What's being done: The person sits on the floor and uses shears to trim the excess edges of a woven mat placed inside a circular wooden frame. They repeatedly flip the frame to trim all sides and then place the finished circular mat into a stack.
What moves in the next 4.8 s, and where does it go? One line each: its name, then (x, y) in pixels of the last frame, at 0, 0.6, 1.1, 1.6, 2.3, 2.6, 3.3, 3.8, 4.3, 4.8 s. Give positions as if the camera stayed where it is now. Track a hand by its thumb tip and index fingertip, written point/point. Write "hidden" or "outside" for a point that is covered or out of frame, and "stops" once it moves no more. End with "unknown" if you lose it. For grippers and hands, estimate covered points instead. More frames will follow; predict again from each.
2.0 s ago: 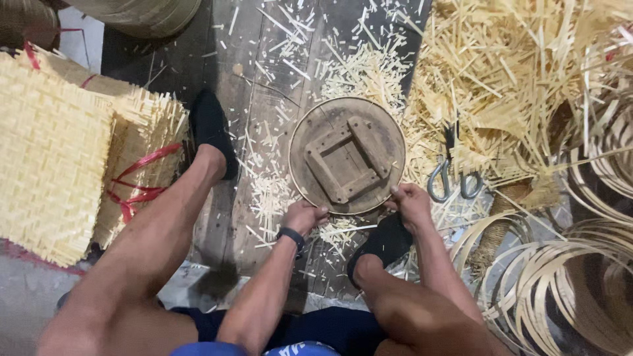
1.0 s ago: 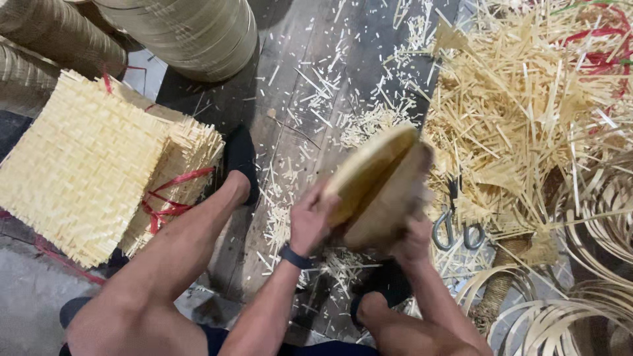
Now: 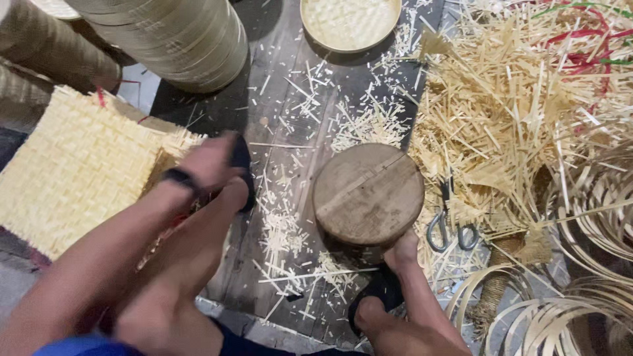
round wooden mold: (368, 195) (343, 177) stops
woven bamboo mat: (77, 170) (44, 182) (68, 173) (70, 168) (70, 172) (72, 170) (308, 126) (349, 180) (350, 174) (360, 177)
left hand: (240, 172)/(229, 150) (88, 210)/(84, 219) (139, 188)/(134, 187) (154, 190)/(149, 186) (158, 179)/(138, 171) (146, 173)/(146, 171) (278, 213)/(295, 182) (295, 170)/(283, 162) (296, 176)/(288, 170) (315, 189)/(310, 182)
right hand: (408, 218)/(390, 206) (360, 244)/(350, 248) (370, 239)/(363, 239) (367, 241)/(361, 240) (368, 242)/(361, 241) (368, 242)/(361, 242) (407, 213)/(392, 211) (399, 202)/(404, 199) (340, 204)/(348, 181) (343, 208)/(349, 185)

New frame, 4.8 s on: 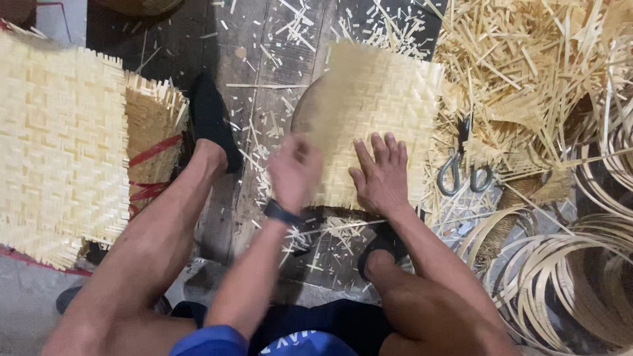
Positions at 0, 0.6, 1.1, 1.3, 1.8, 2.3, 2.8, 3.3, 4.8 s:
woven bamboo mat: (371, 127) (333, 125) (343, 138) stops
thin bamboo hoop: hidden hidden outside outside (436, 163) (381, 168) (365, 138) (342, 140) (344, 138)
left hand: (319, 151)/(312, 143) (270, 130)/(250, 121) (272, 121)/(235, 97) (332, 133)/(301, 88) (318, 120)/(333, 117) (281, 106)/(287, 131) (264, 104)/(278, 121) (275, 135)/(273, 123) (280, 139)/(276, 133)
right hand: (353, 168)/(359, 140) (574, 200)/(608, 192) outside outside (591, 133)/(584, 93) (488, 143)/(479, 116) (462, 141)/(463, 115) (404, 147)/(410, 132) (403, 145)/(406, 142)

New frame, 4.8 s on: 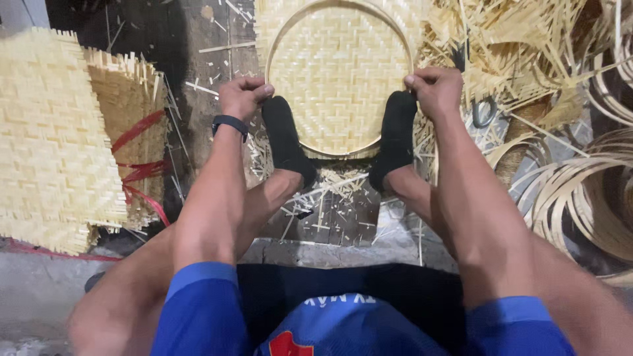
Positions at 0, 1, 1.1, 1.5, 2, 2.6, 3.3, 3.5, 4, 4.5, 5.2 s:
woven bamboo mat: (340, 75) (350, 64) (346, 68) (345, 75) (345, 88) (346, 83) (337, 93) (335, 85) (334, 100) (319, 86) (342, 80)
thin bamboo hoop: (340, 77) (350, 69) (345, 72) (344, 77) (344, 89) (345, 85) (336, 95) (334, 86) (333, 97) (320, 87) (342, 82)
left hand: (269, 87)/(265, 80) outside/(339, 0) outside/(336, 7) outside/(332, 8) (340, 4)/(323, 8) outside (265, 47)/(271, 76) (262, 45)/(269, 73) (265, 76)/(254, 91) (246, 80)/(250, 89) (245, 58)/(273, 67)
right hand: (409, 77)/(413, 73) (367, 3)/outside outside (407, 8)/(407, 26) (402, 21)/(395, 47) outside (290, 28)/(314, 20) (298, 134)/(299, 93) (313, 166)/(308, 138) (399, 115)/(405, 105) (438, 72)/(413, 69)

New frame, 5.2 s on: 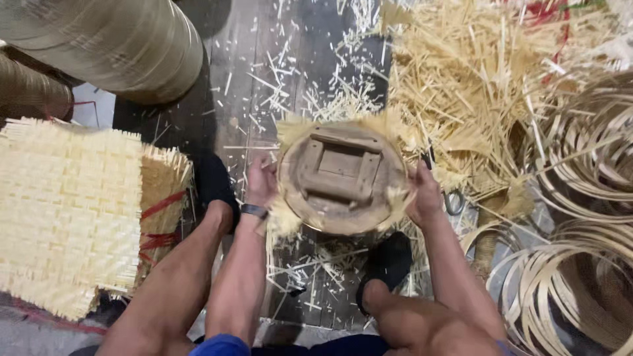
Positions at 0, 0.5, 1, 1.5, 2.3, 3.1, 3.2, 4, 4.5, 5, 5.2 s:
round wooden mold: (342, 176) (336, 179) (333, 191) (334, 193) (334, 188) (332, 190) (331, 190) (330, 191) stops
woven bamboo mat: (342, 174) (336, 179) (333, 191) (334, 193) (334, 188) (332, 190) (331, 190) (330, 191) stops
thin bamboo hoop: (342, 176) (336, 179) (333, 191) (334, 193) (334, 188) (332, 190) (331, 190) (330, 191) stops
grey-handled metal shears: (443, 188) (443, 188) (443, 188) (424, 202) (410, 201) (404, 186) (387, 172) (398, 181) (398, 180) (382, 170) (390, 173)
left hand: (266, 157)/(287, 164) (329, 190)/(299, 168) (320, 196)/(306, 169) (369, 194)/(338, 164) (365, 208)/(351, 166) (352, 220)/(358, 178) (351, 220)/(358, 178) (362, 211)/(338, 181) (356, 227)/(348, 191) (346, 239)/(350, 201) (335, 232)/(346, 197)
right hand: (419, 170)/(399, 167) (344, 170)/(343, 141) (366, 184)/(371, 168) (419, 223)/(426, 213) (401, 210)/(415, 203) (404, 189)/(413, 181) (393, 183)/(406, 173) (399, 191)/(410, 182) (395, 187)/(409, 179) (391, 183)/(407, 175) (399, 183)/(409, 184)

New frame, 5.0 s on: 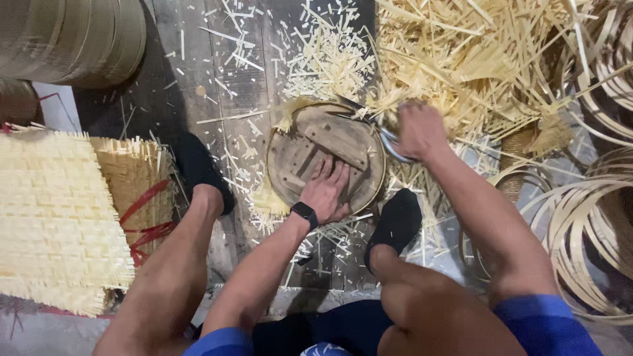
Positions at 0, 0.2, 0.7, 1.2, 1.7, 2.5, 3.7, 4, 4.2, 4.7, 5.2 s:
grey-handled metal shears: (378, 122) (389, 123) (392, 128) (408, 124) (409, 142) (403, 129) (380, 124) (387, 127) (382, 129) (374, 121) (421, 101)
left hand: (345, 207)/(344, 165) (332, 202)/(338, 162) (355, 171)/(321, 135) (347, 190)/(335, 142) (349, 196)/(342, 146) (340, 194)/(340, 161) (343, 206)/(338, 161) (333, 210)/(338, 167) (332, 210)/(339, 167) (333, 213)/(339, 171) (331, 210)/(342, 176)
right hand: (392, 135)/(411, 122) (402, 133)/(415, 131) (401, 138)/(412, 131) (408, 139)/(424, 132) (408, 157)/(428, 137) (407, 140)/(419, 131) (395, 122)/(397, 105) (406, 142)/(411, 125) (399, 132)/(409, 121) (383, 126)/(400, 117) (418, 102)/(426, 99)

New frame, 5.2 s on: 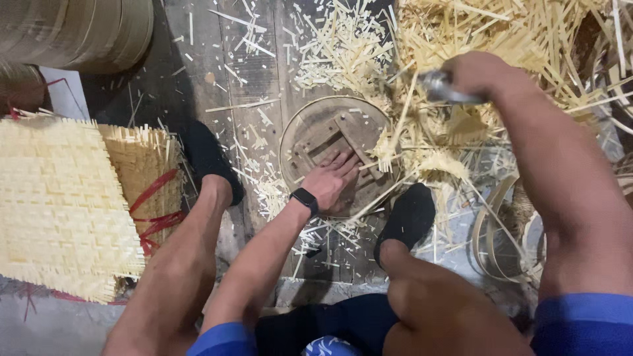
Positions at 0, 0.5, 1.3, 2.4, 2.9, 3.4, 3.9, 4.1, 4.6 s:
round wooden mold: (338, 157) (340, 157) (346, 153) (346, 158) (345, 151) (347, 135) (335, 119) (364, 107) (412, 188)
woven bamboo mat: (338, 157) (340, 157) (346, 153) (346, 158) (345, 151) (347, 135) (332, 119) (343, 104) (313, 128)
thin bamboo hoop: (338, 157) (340, 157) (346, 153) (346, 158) (345, 151) (347, 135) (332, 119) (345, 103) (313, 128)
grey-handled metal shears: (442, 88) (488, 186) (451, 97) stops
left hand: (343, 201)/(355, 166) (344, 203)/(357, 167) (356, 133)/(357, 120) (343, 94)/(331, 101) (290, 126)/(284, 126) (314, 182)/(310, 185) (307, 165)/(290, 166) (319, 162)/(304, 146) (279, 172)/(280, 167)
right hand: (440, 89)/(448, 86) (487, 198)/(493, 195) (446, 128)/(466, 115) (400, 157)/(406, 154) (404, 157)/(408, 150) (406, 151)/(409, 154) (374, 148)/(394, 119) (354, 148)/(367, 119) (447, 190)/(430, 163)

